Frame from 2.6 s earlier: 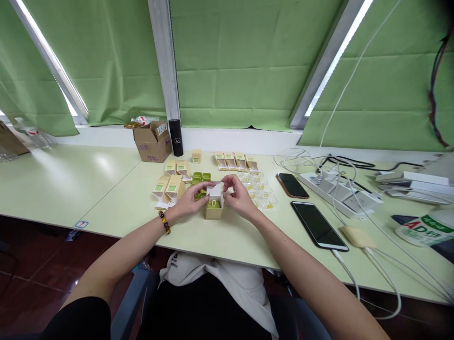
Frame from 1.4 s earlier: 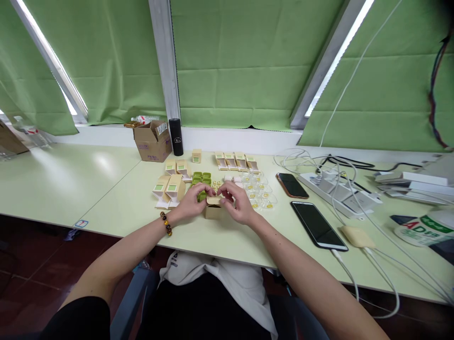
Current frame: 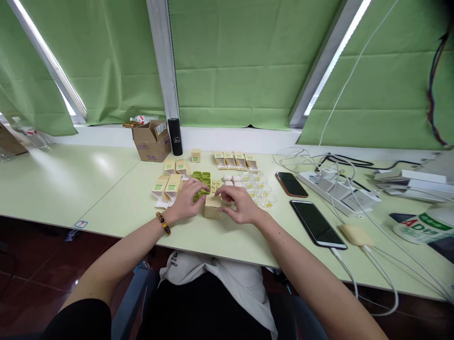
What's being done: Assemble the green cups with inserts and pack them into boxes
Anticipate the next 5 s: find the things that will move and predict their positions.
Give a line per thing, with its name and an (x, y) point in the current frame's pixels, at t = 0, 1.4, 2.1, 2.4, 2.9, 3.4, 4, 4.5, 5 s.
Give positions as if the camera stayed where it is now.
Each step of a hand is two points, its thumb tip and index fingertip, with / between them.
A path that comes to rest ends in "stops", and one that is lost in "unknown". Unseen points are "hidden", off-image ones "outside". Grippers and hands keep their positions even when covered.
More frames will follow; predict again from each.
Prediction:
small cream cardboard box: (213, 207) (217, 205) (206, 163) (196, 159) hidden hidden hidden hidden (196, 157)
left hand: (206, 196)/(210, 194) (215, 212)/(224, 190) (204, 163)/(212, 147) (195, 158)/(202, 147) (194, 164)/(199, 154) (194, 169)/(198, 164) (197, 169)/(201, 160) (196, 162)/(201, 154) (202, 187)/(205, 187)
right hand: (220, 208)/(217, 199) (231, 192)/(224, 181) (230, 187)/(226, 178) (229, 188)/(225, 178) (227, 189)/(223, 179) (225, 190)/(221, 179) (225, 191)/(221, 181) (225, 191)/(221, 183) (225, 194)/(223, 196)

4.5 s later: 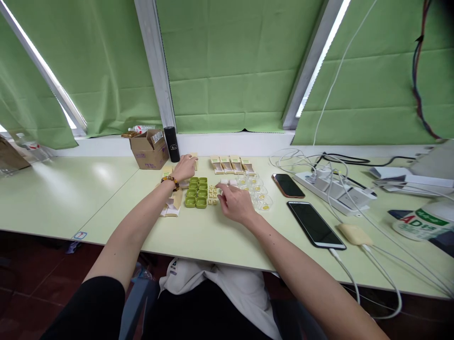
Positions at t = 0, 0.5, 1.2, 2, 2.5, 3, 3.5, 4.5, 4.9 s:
green square plastic cup: (201, 203) (201, 203) (209, 195) (220, 184) (215, 187) (206, 176) (207, 176) (208, 178) (213, 184)
left hand: (192, 169)/(197, 160) (199, 193)/(202, 193) unknown
right hand: (221, 196)/(217, 188) (222, 198)/(220, 201) (220, 201)/(218, 201) (218, 191)/(223, 178) (216, 191)/(217, 179) (218, 201)/(215, 201) (218, 202)/(214, 206) (222, 188)/(218, 189) (223, 186)/(221, 184)

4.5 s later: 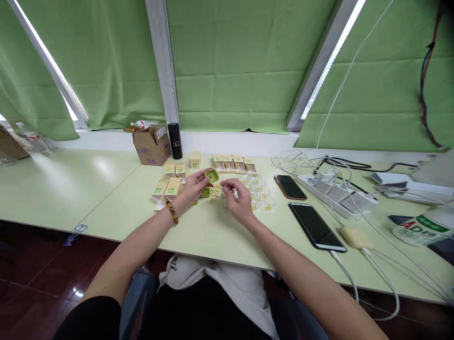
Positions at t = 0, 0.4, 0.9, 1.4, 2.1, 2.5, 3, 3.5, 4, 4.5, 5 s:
green square plastic cup: (212, 176) (217, 182) (219, 185) (219, 186) (219, 189) (217, 181) (222, 186) (221, 187) (220, 186) (220, 186) (225, 183)
left hand: (211, 178)/(213, 169) (215, 184)/(221, 177) (217, 187)/(224, 180) (219, 190)/(223, 183) (221, 196)/(223, 185) (219, 188)/(217, 177) (219, 186)/(217, 178) (218, 184)/(216, 187) (216, 183)/(214, 187) (214, 182)/(212, 186) (210, 180)/(211, 179)
right hand: (226, 186)/(222, 187) (227, 184)/(225, 182) (224, 187)/(220, 186) (224, 187)/(222, 189) (223, 189)/(221, 193) (225, 189)/(222, 183) (219, 191)/(222, 180) (222, 191)/(222, 181) (221, 190)/(221, 181) (221, 190)/(222, 180) (225, 189)/(224, 176)

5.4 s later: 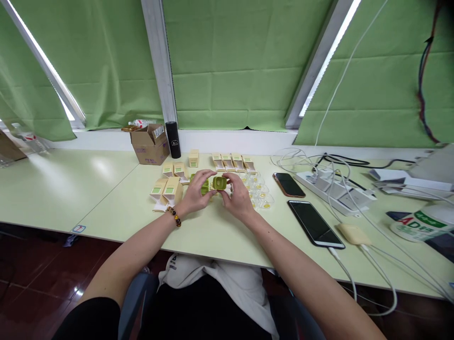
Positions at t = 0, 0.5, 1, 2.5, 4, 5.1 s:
green square plastic cup: (219, 182) (217, 182) (217, 182) (215, 181) (204, 172) (208, 176)
tiny pale yellow insert: (219, 182) hidden hidden hidden (204, 173) (208, 176)
white rounded plastic insert: hidden hidden hidden hidden (227, 194) (225, 181)
left hand: (218, 190)/(217, 174) (217, 189)/(218, 175) (217, 189)/(217, 176) (214, 182)/(213, 182) (204, 175)/(205, 171) (208, 179)/(210, 173)
right hand: (221, 188)/(221, 174) (221, 189)/(215, 183) (220, 189)/(214, 183) (221, 192)/(220, 176) (229, 196)/(228, 193) (226, 184)/(226, 176)

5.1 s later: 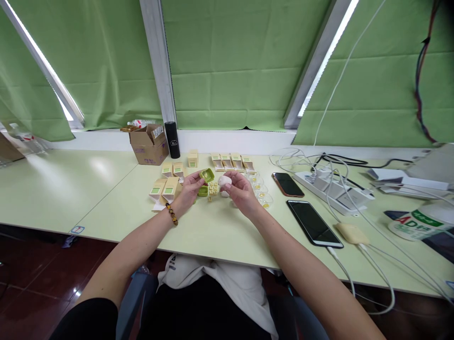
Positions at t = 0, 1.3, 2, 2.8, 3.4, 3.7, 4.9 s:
green square plastic cup: (207, 176) (215, 183) (216, 182) (212, 179) (213, 183) stops
white rounded plastic insert: (224, 181) (221, 184) (222, 184) (218, 181) (218, 186) stops
left hand: (207, 180)/(209, 173) (220, 188)/(213, 181) (221, 190)/(219, 175) (218, 185)/(215, 171) (218, 186)/(220, 183) (219, 184)/(218, 180) (222, 186)/(217, 187)
right hand: (225, 184)/(225, 176) (219, 181)/(220, 180) (219, 181)/(219, 178) (213, 188)/(220, 178) (217, 190)/(214, 180) stops

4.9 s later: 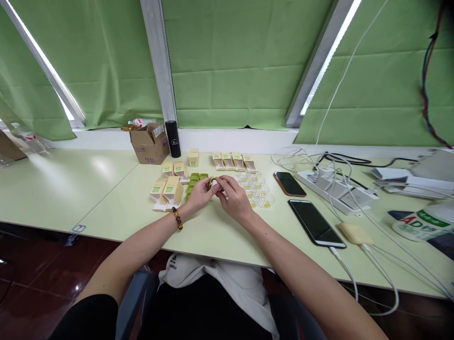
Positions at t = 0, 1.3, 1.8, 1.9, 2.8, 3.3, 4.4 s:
green square plastic cup: (212, 182) (221, 184) (218, 183) (215, 180) (207, 174) (199, 171) (204, 171)
white rounded plastic insert: (216, 183) hidden (224, 186) (222, 181) (214, 173) (205, 169) (210, 171)
clear plastic cover: hidden hidden hidden hidden (251, 182) (225, 179) (219, 185)
left hand: (223, 185)/(218, 186) (218, 191)/(219, 171) (221, 193)/(219, 177) (220, 190)/(217, 174) (212, 178)/(213, 172) (204, 173)/(203, 169) (210, 179)/(204, 165)
right hand: (219, 188)/(212, 177) (221, 181)/(224, 172) (236, 168)/(230, 174) (239, 168)/(237, 173) (254, 178)/(256, 181) (229, 174)/(229, 169) (225, 175)/(225, 177)

